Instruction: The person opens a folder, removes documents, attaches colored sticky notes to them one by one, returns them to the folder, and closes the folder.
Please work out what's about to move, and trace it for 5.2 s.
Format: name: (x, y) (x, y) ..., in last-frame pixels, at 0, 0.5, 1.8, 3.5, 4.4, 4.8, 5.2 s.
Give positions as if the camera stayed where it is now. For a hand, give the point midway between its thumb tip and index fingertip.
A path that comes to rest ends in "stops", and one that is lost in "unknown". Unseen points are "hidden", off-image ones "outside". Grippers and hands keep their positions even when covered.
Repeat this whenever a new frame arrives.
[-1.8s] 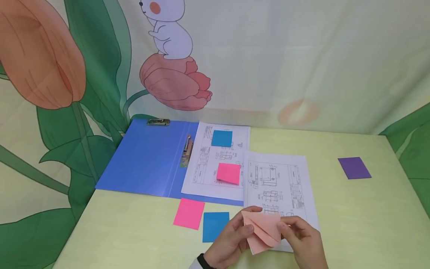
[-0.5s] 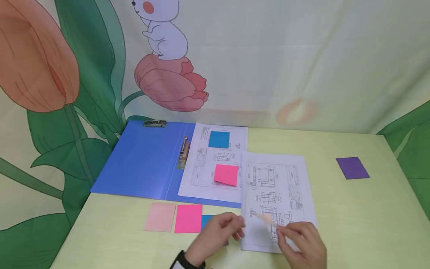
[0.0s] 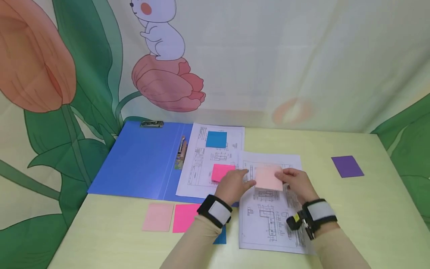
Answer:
peach sticky note: (269, 177) (260, 175) (260, 175) (268, 177) stops
purple sticky note pad: (347, 167) (347, 167) (347, 167) (343, 164) (307, 196) (259, 210) (258, 230)
left hand: (245, 178) (238, 181) (240, 182) (241, 180) (255, 184) (259, 196) (251, 198)
right hand: (264, 171) (257, 166) (256, 169) (318, 165) (298, 186) (254, 215) (262, 207)

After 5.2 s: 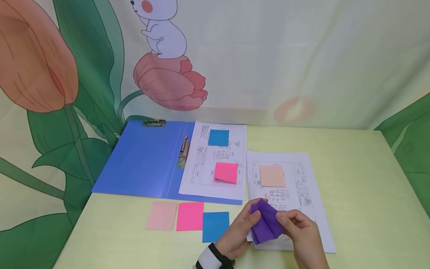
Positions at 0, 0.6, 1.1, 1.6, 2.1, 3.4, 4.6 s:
peach sticky note pad: (162, 215) (162, 215) (162, 215) (175, 215) (188, 215) stops
purple sticky note pad: (262, 229) (242, 238) (134, 213) (145, 214) (165, 215) stops
purple sticky note: (270, 217) (292, 215) (317, 221) (296, 228) (274, 234) (296, 223) (296, 223)
left hand: (254, 197) (237, 212) (136, 200) unknown
right hand: (265, 206) (291, 201) (313, 207) unknown

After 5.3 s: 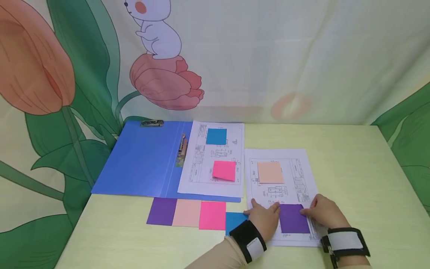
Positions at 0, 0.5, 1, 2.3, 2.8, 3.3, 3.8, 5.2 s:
peach sticky note: (270, 173) (270, 173) (270, 173) (264, 154) (205, 134) (209, 138) stops
purple sticky note: (294, 219) (294, 219) (294, 219) (283, 205) (213, 174) (218, 175) stops
blue sticky note pad: (234, 223) (234, 223) (234, 223) (234, 223) (234, 223) (234, 223) (234, 223) (239, 247)
technical drawing sheet: (284, 195) (284, 195) (284, 195) (277, 178) (212, 155) stops
left hand: (265, 205) (269, 215) (259, 220) (237, 189) (182, 160) (187, 159) (253, 216) (232, 235)
right hand: (290, 202) (293, 198) (303, 212) (300, 199) (278, 220) (283, 221) (308, 210) unknown

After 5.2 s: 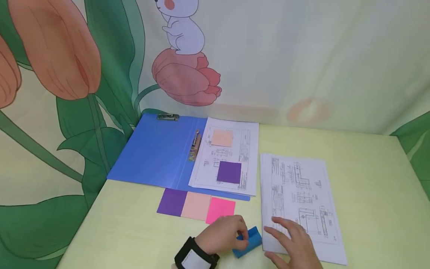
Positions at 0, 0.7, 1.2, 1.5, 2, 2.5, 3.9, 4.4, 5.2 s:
blue sticky note pad: (248, 242) (256, 238) (254, 228) (243, 215) (242, 199) (247, 199) (239, 203) stops
blue sticky note: hidden (262, 223) (291, 211) (307, 210) (279, 221) (292, 205) (300, 174) (294, 174) (294, 174)
left hand: (239, 232) (247, 209) (239, 201) (237, 197) (257, 208) (242, 194) (264, 186) (271, 186) (271, 187)

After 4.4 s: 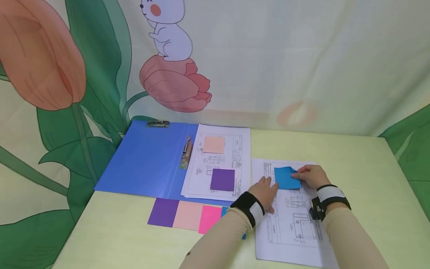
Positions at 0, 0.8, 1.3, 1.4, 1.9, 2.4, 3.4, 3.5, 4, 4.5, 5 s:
hot pink sticky note pad: (210, 218) (210, 218) (210, 218) (210, 218) (210, 218) (210, 218) (212, 220) (212, 220) (210, 228) (216, 248) (230, 254)
left hand: (265, 191) (264, 192) (265, 192) (265, 192) (265, 192) (265, 193) (211, 211) (208, 213) (203, 216) (212, 225) (219, 225)
right hand: (281, 170) (280, 171) (281, 171) (281, 171) (280, 172) (269, 173) (277, 182) (274, 191) (260, 224) (214, 229) (229, 231)

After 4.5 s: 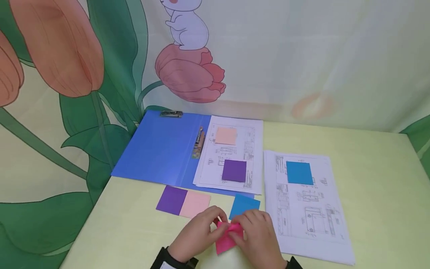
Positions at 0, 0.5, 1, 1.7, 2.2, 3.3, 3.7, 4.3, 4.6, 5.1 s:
hot pink sticky note pad: (227, 237) (240, 244) (235, 234) (215, 209) stops
hot pink sticky note: hidden (240, 226) (269, 216) (288, 221) hidden (322, 223) stops
left hand: (223, 215) (230, 216) (221, 204) (269, 209) (287, 215) (291, 221) (293, 218) (292, 219) (292, 219) (288, 220)
right hand: (225, 219) (240, 222) (268, 210) (277, 222) unknown

